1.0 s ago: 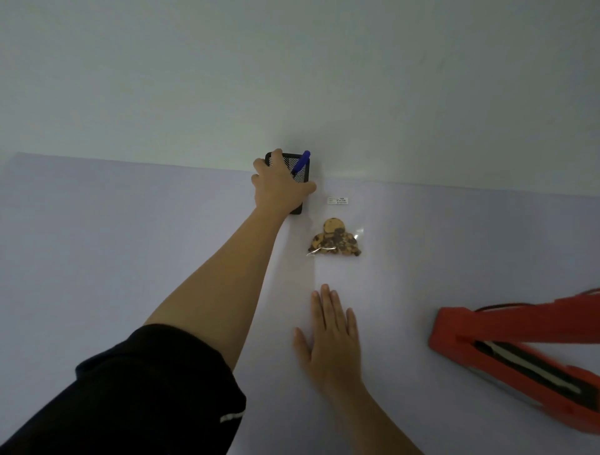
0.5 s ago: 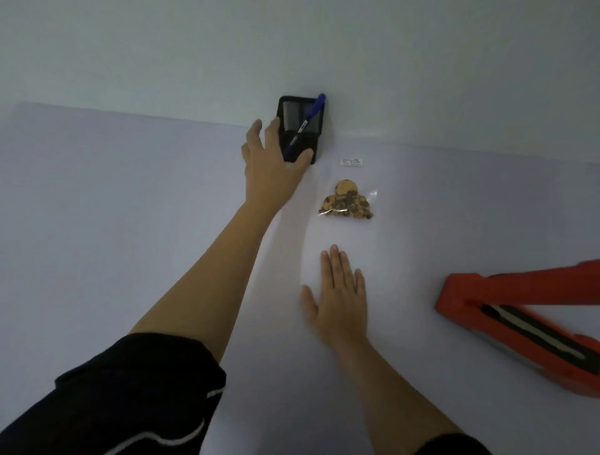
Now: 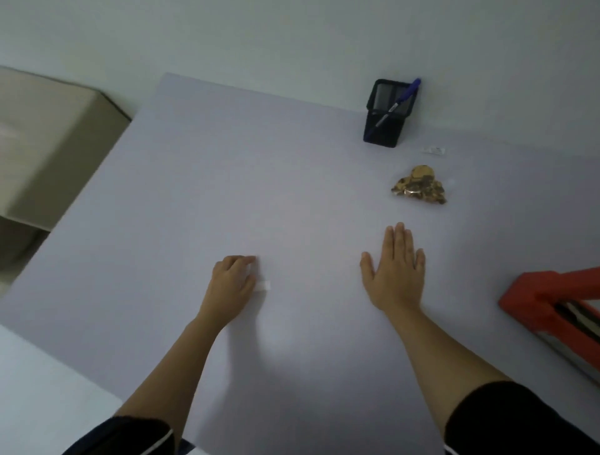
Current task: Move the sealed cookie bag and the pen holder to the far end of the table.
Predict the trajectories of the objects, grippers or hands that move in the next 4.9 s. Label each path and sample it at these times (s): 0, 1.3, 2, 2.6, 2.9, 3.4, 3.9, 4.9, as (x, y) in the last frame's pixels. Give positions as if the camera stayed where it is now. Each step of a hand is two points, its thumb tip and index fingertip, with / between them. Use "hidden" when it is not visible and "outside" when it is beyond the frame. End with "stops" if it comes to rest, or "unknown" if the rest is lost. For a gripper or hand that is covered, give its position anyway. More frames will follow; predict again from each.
small white paper strip: (262, 286) outside (164, 425) hidden hidden hidden hidden hidden
red heat sealer: (561, 314) (561, 314) (561, 314) (561, 314) (561, 314) (561, 314) (561, 314) outside
left hand: (253, 278)/(253, 260) outside (160, 426)/(164, 430) (169, 422)/(171, 431) (114, 444)/(120, 453) outside (246, 408)/(251, 349) (550, 333)/outside
right hand: (368, 255)/(393, 232) outside/(62, 436) (191, 408)/(201, 383) (202, 397)/(212, 378) (142, 421)/(157, 395) outside/(52, 403) outside outside

